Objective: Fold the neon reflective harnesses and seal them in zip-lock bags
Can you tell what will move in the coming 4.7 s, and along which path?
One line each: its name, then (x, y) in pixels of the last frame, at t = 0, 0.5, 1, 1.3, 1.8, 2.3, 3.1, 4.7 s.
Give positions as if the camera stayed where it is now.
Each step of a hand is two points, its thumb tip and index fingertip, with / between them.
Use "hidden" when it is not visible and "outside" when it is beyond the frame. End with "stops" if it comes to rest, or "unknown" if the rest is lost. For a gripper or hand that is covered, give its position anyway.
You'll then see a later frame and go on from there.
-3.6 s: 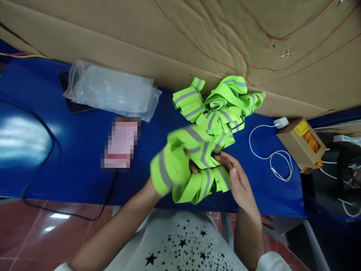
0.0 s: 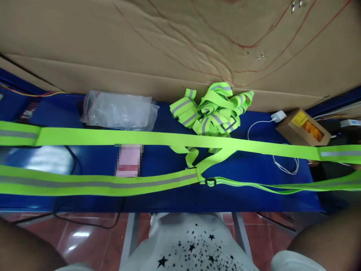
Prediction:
neon green reflective harness: hidden hidden (207, 180) (206, 179) (205, 176) (201, 184) (208, 148) (221, 122)

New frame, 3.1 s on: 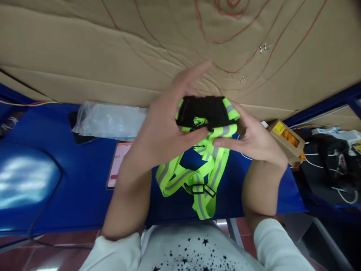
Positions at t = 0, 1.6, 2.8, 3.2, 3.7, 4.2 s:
neon green reflective harness: (203, 154) (213, 132) (201, 149) (221, 130) (205, 139) (217, 130)
left hand: (207, 130)/(221, 67) (227, 133)/(230, 118) (216, 142)/(216, 125) (226, 158)/(225, 148) (227, 150)/(226, 147) (215, 159)/(215, 150)
right hand: (210, 145)/(210, 104) (237, 95)/(211, 101) (201, 131)/(199, 113) (244, 93)/(239, 118) (221, 121)/(206, 117) (231, 104)/(226, 115)

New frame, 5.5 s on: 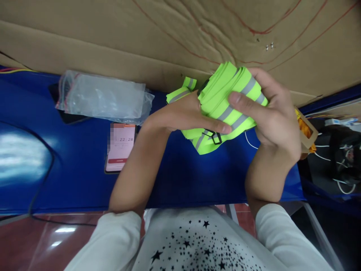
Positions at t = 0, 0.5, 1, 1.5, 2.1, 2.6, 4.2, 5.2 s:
neon green reflective harness: (225, 105) (174, 56) (150, 50) (147, 24) outside (177, 4) (141, 62) (203, 121)
left hand: (226, 130)/(230, 110) (188, 51)/(189, 34) (130, 35)/(141, 23) outside outside (200, 13)/outside (197, 73)/(198, 84) unknown
right hand: (227, 96)/(228, 78) (195, 117)/(201, 105) (195, 113)/(181, 104) (197, 120)/(183, 106) (209, 140)/(190, 113) (221, 95)/(225, 99) (217, 109)/(207, 102) (205, 117)/(212, 80)

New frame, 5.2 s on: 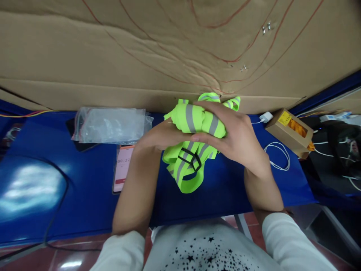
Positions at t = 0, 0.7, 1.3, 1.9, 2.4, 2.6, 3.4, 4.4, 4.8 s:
neon green reflective harness: (193, 139) (206, 136) (194, 137) (217, 120) (214, 116) (215, 114) (216, 125) (201, 114) (206, 107)
right hand: (194, 135)/(195, 106) (209, 111)/(202, 111) (190, 124)/(193, 104) (221, 106)/(219, 90) (220, 104)/(218, 94) (217, 118)/(214, 88) (217, 112)/(229, 129) (188, 119)/(197, 105) (213, 93)/(201, 92)

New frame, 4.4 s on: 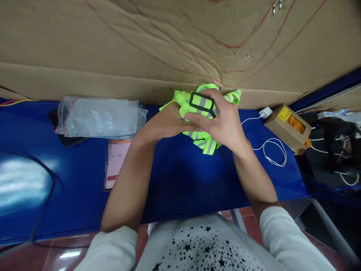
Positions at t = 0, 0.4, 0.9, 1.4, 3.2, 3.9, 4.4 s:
neon green reflective harness: (200, 107) (206, 98) (209, 92) (203, 94) (128, 216) (161, 204) (170, 189)
clear zip-lock bag: hidden hidden hidden hidden (161, 157) (168, 158) (177, 155)
left hand: (212, 129)/(207, 114) (204, 96)/(189, 101) (184, 77)/(202, 73) (215, 81)/(204, 77) (117, 219)/(133, 193) (165, 204)/(154, 190) (176, 188)/(162, 173)
right hand: (185, 112)/(195, 96) (214, 81)/(200, 82) (220, 81)/(211, 77) unknown

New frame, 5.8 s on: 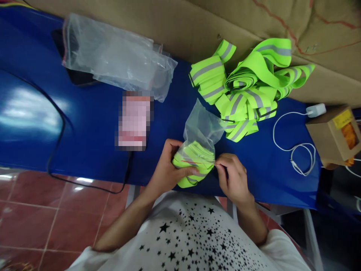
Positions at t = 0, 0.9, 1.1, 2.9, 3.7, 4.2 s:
neon green reflective harness: (195, 163) (197, 150) (201, 149) (199, 165) (197, 164) (194, 160)
clear zip-lock bag: (202, 134) (208, 119) (209, 121) (201, 177) (201, 154) (198, 151)
left hand: (201, 171)/(183, 151) (190, 156)/(186, 139) (198, 162)/(190, 145) unknown
right hand: (218, 165)/(215, 164) (197, 167)/(201, 150) (204, 164)/(208, 147) (232, 187)/(221, 179) (230, 153)/(231, 147) (226, 147)/(225, 142)

